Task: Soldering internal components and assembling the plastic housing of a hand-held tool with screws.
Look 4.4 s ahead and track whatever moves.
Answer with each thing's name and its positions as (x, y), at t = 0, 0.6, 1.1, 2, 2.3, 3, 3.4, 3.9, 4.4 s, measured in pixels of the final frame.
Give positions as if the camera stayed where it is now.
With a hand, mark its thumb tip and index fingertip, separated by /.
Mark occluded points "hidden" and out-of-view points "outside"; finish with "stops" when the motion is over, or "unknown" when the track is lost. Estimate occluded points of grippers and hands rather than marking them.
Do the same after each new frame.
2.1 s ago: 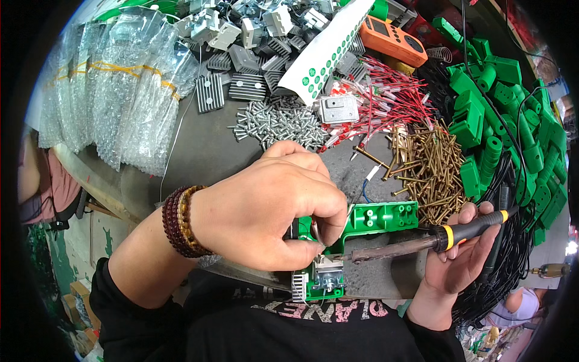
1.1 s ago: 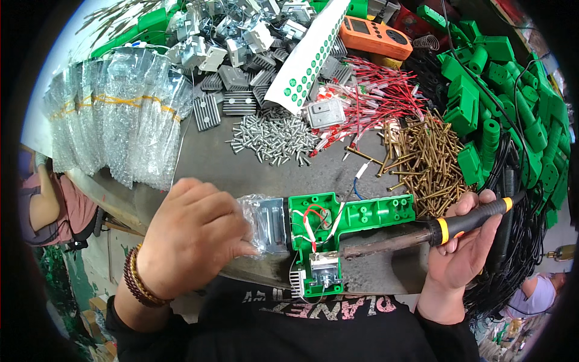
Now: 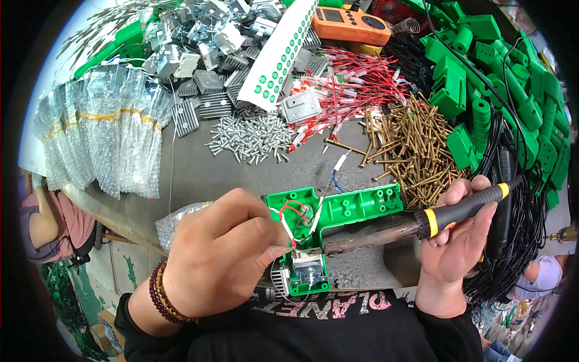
soldering iron with black and yellow handle: (425, 224) (427, 222) (425, 222) (421, 219) (422, 220) (434, 218) (433, 220) (525, 115) (420, 30)
left hand: (282, 249)/(273, 242) (288, 248)/(287, 240) (247, 159)/(244, 151) (326, 206)/(323, 194) (306, 248)/(311, 229) (302, 246)/(304, 240) (302, 249)/(301, 242) (299, 252)/(299, 246) (303, 245)/(304, 238)
right hand: (496, 206)/(478, 175) (488, 215)/(475, 173) (482, 214)/(475, 172) (475, 217)/(473, 174) (475, 215)/(473, 173) (487, 205)/(479, 174) (485, 208)/(479, 174) (566, 160)/(561, 123) (453, 45)/(450, 13)

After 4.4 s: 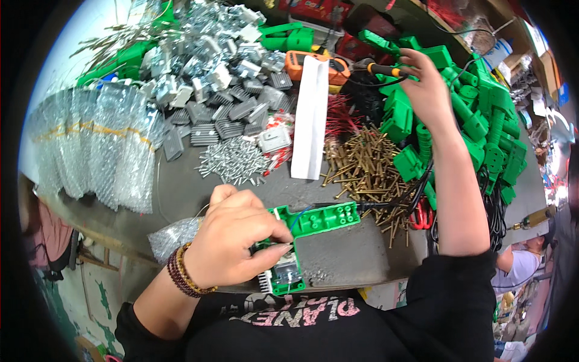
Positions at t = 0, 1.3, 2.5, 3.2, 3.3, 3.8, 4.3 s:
left hand: (279, 250)/(280, 243) (275, 259)/(275, 251) (274, 258)/(272, 252) (280, 260)/(272, 254) (282, 261)/(272, 256) (268, 258)/(272, 244) (267, 268)/(266, 260)
right hand: (400, 79)/(400, 51) (313, 289)/(294, 281) (310, 290)/(293, 281) (306, 290)/(300, 285) (306, 290)/(301, 285) (301, 292)/(300, 286) (298, 294)/(297, 291)

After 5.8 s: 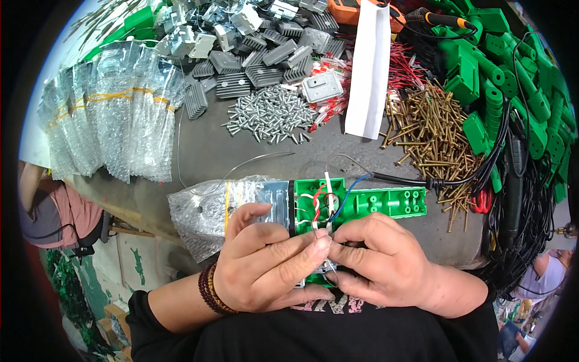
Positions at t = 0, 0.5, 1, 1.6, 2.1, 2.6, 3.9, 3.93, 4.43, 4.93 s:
green tool body with bubble-wrapped plate: (312, 205) (312, 205) (312, 204) (305, 209) (298, 211) (300, 205) (308, 204) (307, 204) (313, 204) (308, 204)
black power cord: (489, 161) (489, 161) (489, 161) (489, 161) (489, 161) (489, 161) (494, 157) (495, 157) (499, 174) (493, 169)
metal and ceramic thermostat switch: (324, 267) (326, 267) (325, 266) (322, 262) (324, 264) (317, 258) (326, 254) stops
left hand: (322, 287)/(329, 242) (320, 276)/(330, 238) (316, 276)/(329, 239) (314, 274)/(321, 237) (313, 274)/(320, 237) (306, 271)/(315, 233) (310, 270)/(321, 230) (310, 270)/(321, 230) (318, 268)/(328, 231) (317, 273)/(325, 234)
right hand: (340, 277)/(325, 245) (344, 274)/(339, 255) (348, 276)/(335, 257) (327, 217)/(315, 197) (316, 208)/(318, 200) (386, 203)/(383, 181) (431, 203)/(422, 188) (430, 204)/(422, 189) (353, 215)/(335, 192) (346, 225)/(326, 209)

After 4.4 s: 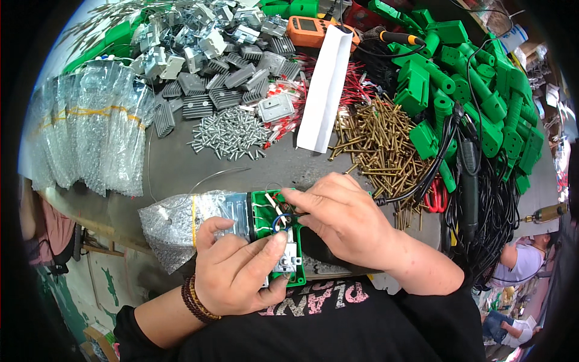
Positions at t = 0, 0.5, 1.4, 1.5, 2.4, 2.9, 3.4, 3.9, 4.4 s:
green plastic housing cover: hidden hidden hidden hidden (454, 125) (406, 296) (472, 215) (429, 219) (316, 225)
left hand: (278, 273)/(282, 236) (278, 277)/(280, 240) (284, 276)/(285, 227) (282, 274)/(282, 224) (279, 274)/(293, 233) (277, 275)/(277, 251) (291, 281)/(278, 246) (287, 281)/(288, 250) (291, 270)/(273, 224)
right hand: (305, 222)/(286, 202) (299, 232)/(280, 217) (297, 213)/(299, 206) (294, 215)/(297, 208) (480, 139)/(482, 124) (444, 288)/(471, 245) (432, 238)/(421, 176) (370, 230)/(390, 181) (333, 223)/(321, 183)

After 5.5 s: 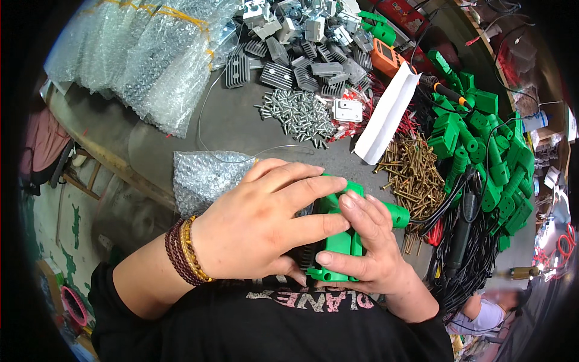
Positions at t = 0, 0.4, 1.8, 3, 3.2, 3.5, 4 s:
green tool body with bubble-wrapped plate: (312, 206) (314, 209) (317, 205) (316, 225) (321, 222) (328, 216) (331, 214)
green plastic housing cover: (344, 222) (344, 227) (340, 219) (348, 224) (350, 223) (353, 222) (357, 220)
left hand: (293, 270)/(343, 222) (294, 259)/(332, 223) (297, 264)/(335, 220) (334, 209)/(332, 192) (345, 197)/(326, 187) (345, 201)/(324, 193) (338, 203)/(327, 189)
right hand: (323, 275)/(314, 256) (321, 272)/(312, 264) (342, 267)/(339, 256) (490, 306)/(430, 304) (526, 334)/(472, 356) (430, 340)/(406, 348) (398, 313)/(375, 313)

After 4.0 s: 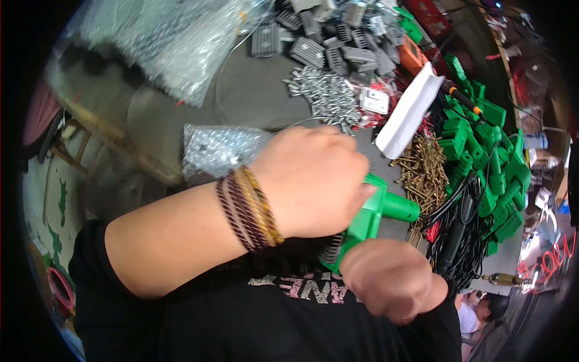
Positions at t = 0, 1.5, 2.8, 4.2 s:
green tool body with bubble-wrapped plate: (346, 201) (335, 177) (320, 199) (333, 190)
green plastic housing cover: (369, 208) (348, 182) (333, 225) (347, 205)
left hand: (350, 190)/(339, 175) (401, 236)/(400, 233) (370, 196)/(388, 189) (319, 268)/(332, 260)
right hand: (421, 296)/(392, 298) (409, 259)/(412, 258) (368, 227)/(369, 213) (348, 138)/(351, 131)

